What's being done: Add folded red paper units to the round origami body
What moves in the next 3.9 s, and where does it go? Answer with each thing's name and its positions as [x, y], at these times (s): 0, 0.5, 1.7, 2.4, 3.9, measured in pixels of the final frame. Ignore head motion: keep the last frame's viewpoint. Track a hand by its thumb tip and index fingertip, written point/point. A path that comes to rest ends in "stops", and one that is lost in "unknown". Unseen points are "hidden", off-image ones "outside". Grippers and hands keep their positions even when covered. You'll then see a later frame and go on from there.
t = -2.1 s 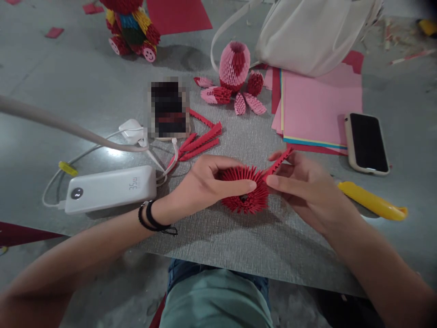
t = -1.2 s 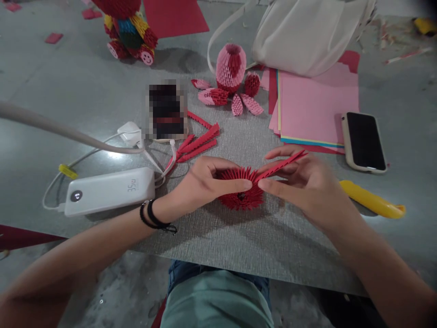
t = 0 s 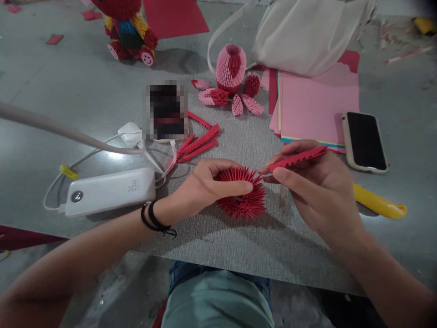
round red origami body: [241, 191] [242, 189] [243, 187] [240, 187] [237, 182]
stack of folded red paper units: [296, 159] [309, 170] [276, 167] [277, 169] [283, 165]
left hand: [258, 188]/[250, 186] [260, 192]/[253, 185] [259, 186]/[254, 180] [258, 191]/[246, 192] [256, 185]/[249, 173]
right hand: [272, 169]/[284, 153] [268, 181]/[293, 162] [265, 174]/[267, 162] [254, 185]/[267, 162] [258, 176]/[270, 158]

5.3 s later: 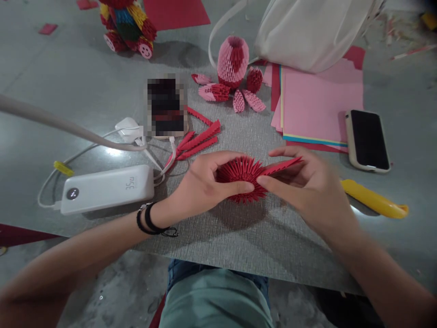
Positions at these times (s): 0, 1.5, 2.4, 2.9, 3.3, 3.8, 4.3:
left hand: [258, 188]/[254, 165] [258, 180]/[248, 160] [259, 183]/[251, 162] [259, 186]/[255, 157] [258, 186]/[254, 159] [257, 185]/[247, 164] [258, 180]/[246, 155]
right hand: [256, 178]/[269, 156] [265, 173]/[269, 160] [258, 182]/[267, 158] [260, 178]/[273, 155] [255, 179]/[269, 158] [257, 176]/[271, 156] [268, 169]/[274, 158]

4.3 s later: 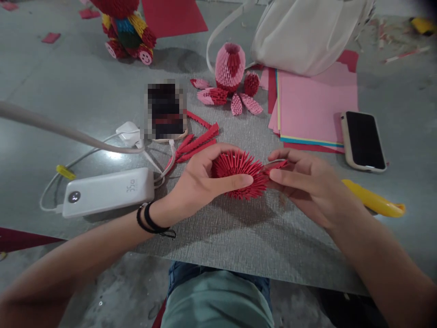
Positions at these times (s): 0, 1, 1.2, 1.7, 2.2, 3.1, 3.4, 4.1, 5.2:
left hand: [255, 181]/[244, 157] [255, 184]/[246, 164] [257, 185]/[248, 163] [255, 186]/[246, 160] [253, 186]/[246, 162] [256, 184]/[245, 160] [254, 184]/[241, 162] [255, 183]/[251, 172] [254, 188]/[247, 173]
right hand: [265, 170]/[271, 159] [253, 182]/[266, 167] [254, 178]/[268, 160] [255, 177]/[266, 160] [252, 180]/[264, 167] [256, 176]/[271, 161] [254, 178]/[267, 161] [263, 166]/[258, 169] [255, 175]/[255, 179]

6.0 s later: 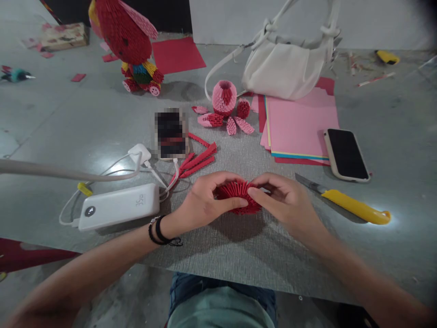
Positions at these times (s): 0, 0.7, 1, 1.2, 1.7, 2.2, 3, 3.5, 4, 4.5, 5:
round red origami body: [239, 196] [239, 202] [236, 193] [235, 193] [238, 200] [237, 191] [238, 187] [238, 193] [242, 197] [240, 193] [242, 197]
left hand: [251, 203]/[245, 185] [251, 213]/[245, 179] [251, 202]/[243, 177] [251, 204]/[243, 179] [252, 208]/[245, 182] [251, 196]/[242, 184] [247, 192]/[238, 179] [250, 200]/[238, 182] [252, 205]/[242, 186] [249, 195]/[240, 183] [250, 200]/[242, 186]
right hand: [248, 189]/[249, 194] [243, 195]/[240, 194] [248, 191]/[249, 186] [245, 193]/[247, 189] [245, 191]/[247, 191] [250, 185]/[250, 185] [252, 183]/[252, 188] [249, 187]/[248, 189] [250, 184]/[250, 189] [249, 184]/[250, 184] [247, 185]/[246, 186]

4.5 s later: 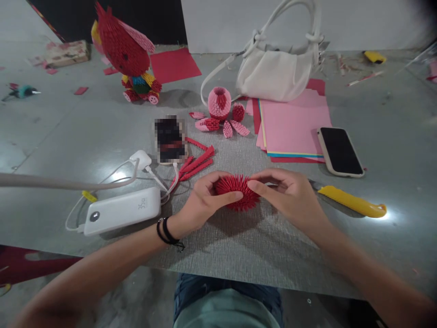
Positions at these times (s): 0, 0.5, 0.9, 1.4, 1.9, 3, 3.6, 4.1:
round red origami body: [238, 192] [240, 196] [238, 188] [236, 175] [236, 170] [236, 200] stops
stack of folded red paper units: hidden hidden hidden [251, 197] [251, 197] [256, 182] [265, 179] [260, 187]
left hand: [246, 194]/[237, 184] [248, 199]/[240, 186] [243, 192]/[234, 179] [231, 172]/[228, 169] [226, 167]/[225, 168] [249, 197]/[247, 198] [249, 200]/[247, 196] [253, 208]/[248, 199]
right hand: [246, 183]/[247, 183] [243, 185]/[244, 186] [246, 181]/[247, 184] [247, 180]/[247, 177] [244, 183]/[245, 174] [253, 184]/[255, 181] [262, 183]/[260, 177] [255, 197]/[256, 192]

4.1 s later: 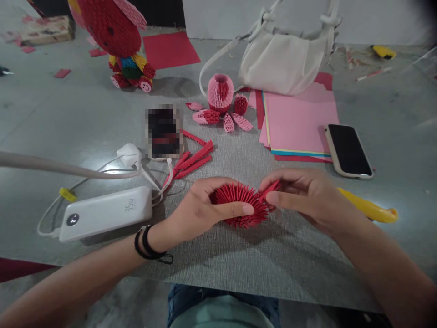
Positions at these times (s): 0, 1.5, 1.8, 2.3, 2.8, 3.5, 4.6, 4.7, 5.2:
stack of folded red paper units: [270, 190] [263, 190] [267, 188] [265, 189] [263, 190] [262, 189] [260, 190] stops
left hand: [259, 215]/[252, 203] [252, 209]/[246, 197] [256, 215]/[250, 195] [256, 215]/[250, 197] [253, 213]/[248, 200] [255, 215]/[252, 204] [256, 217]/[252, 204] [256, 218]/[252, 204] [256, 214]/[253, 202]
right hand: [260, 200]/[261, 194] [252, 201]/[251, 196] [255, 196]/[255, 187] [253, 202]/[255, 192] [255, 200]/[257, 189] stops

